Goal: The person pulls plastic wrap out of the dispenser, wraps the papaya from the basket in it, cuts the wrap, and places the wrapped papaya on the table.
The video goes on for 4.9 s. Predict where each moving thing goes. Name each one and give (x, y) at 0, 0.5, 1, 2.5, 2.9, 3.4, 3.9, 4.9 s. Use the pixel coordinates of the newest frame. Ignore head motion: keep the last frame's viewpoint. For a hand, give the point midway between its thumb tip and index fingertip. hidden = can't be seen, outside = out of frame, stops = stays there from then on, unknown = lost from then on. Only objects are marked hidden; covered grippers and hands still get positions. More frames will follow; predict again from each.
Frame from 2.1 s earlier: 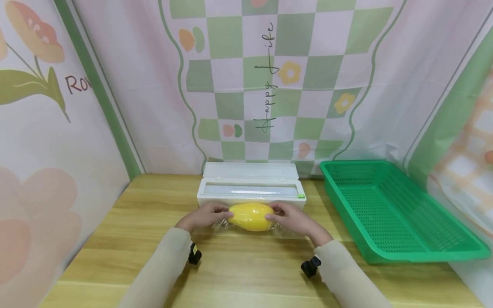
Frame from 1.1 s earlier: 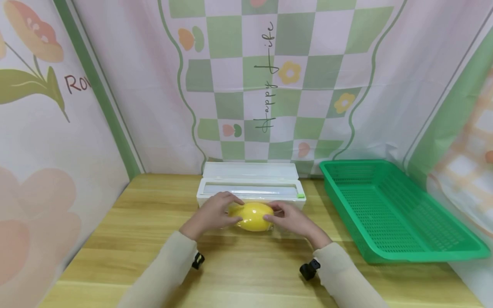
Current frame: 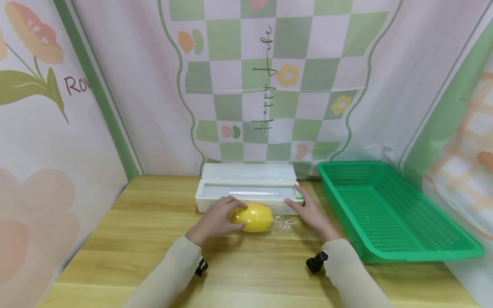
left hand: (257, 217) (263, 212) (293, 200) (306, 198) (304, 197) (298, 197) (295, 198) (287, 198)

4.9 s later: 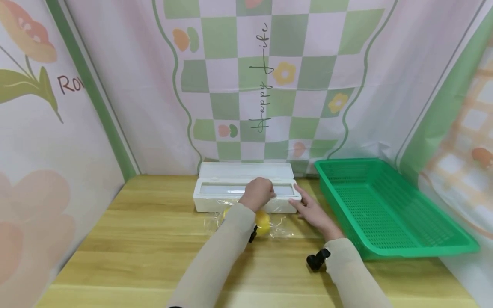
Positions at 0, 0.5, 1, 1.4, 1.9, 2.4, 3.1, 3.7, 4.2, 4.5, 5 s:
left hand: (285, 196) (280, 196) (276, 196) (267, 196) (260, 196) (248, 195) (239, 196) (235, 196) (230, 195) stops

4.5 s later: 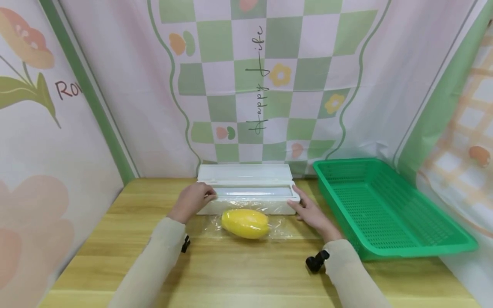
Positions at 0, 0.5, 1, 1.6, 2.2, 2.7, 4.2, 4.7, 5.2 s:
left hand: (226, 197) (225, 197) (216, 197) (213, 197) (208, 197) (207, 196) (247, 222) stops
right hand: (302, 193) (302, 193) (302, 193) (302, 193) (301, 193) (302, 193) (267, 226) stops

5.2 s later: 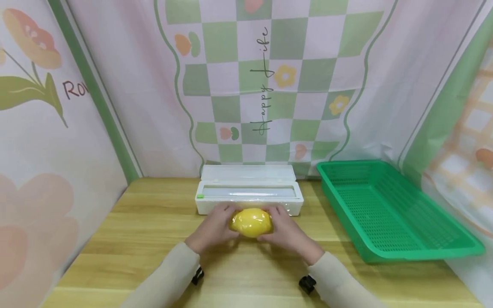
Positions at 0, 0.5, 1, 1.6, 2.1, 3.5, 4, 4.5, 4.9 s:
yellow papaya: (251, 222) (251, 217) (250, 218) (250, 218) (250, 219) (254, 235) (253, 232) (253, 237) (257, 237)
clear plastic wrap sheet: (251, 220) (251, 217) (250, 217) (250, 217) (250, 219) (254, 235) (254, 232) (255, 238) (260, 239)

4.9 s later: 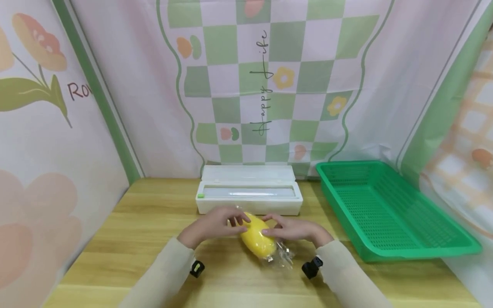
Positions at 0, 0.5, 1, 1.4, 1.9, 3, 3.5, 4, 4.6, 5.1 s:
left hand: (258, 226) (257, 231) (254, 241) (261, 258) (269, 258) (269, 241) stops
right hand: (272, 226) (269, 224) (268, 224) (268, 222) (269, 223) (282, 237) (275, 256) (273, 241) (276, 238) (277, 241)

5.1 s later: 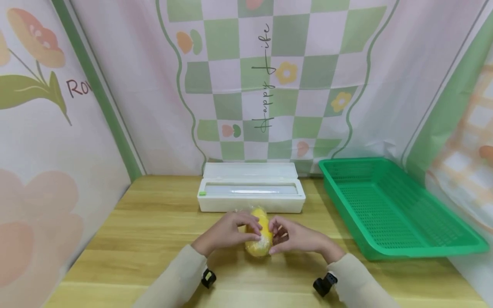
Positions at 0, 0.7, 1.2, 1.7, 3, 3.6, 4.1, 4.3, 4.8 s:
left hand: (270, 237) (270, 239) (266, 237) (266, 236) (270, 216) (271, 212) (273, 210) (270, 206) (275, 215)
right hand: (280, 239) (276, 233) (272, 228) (271, 228) (269, 236) (269, 234) stops

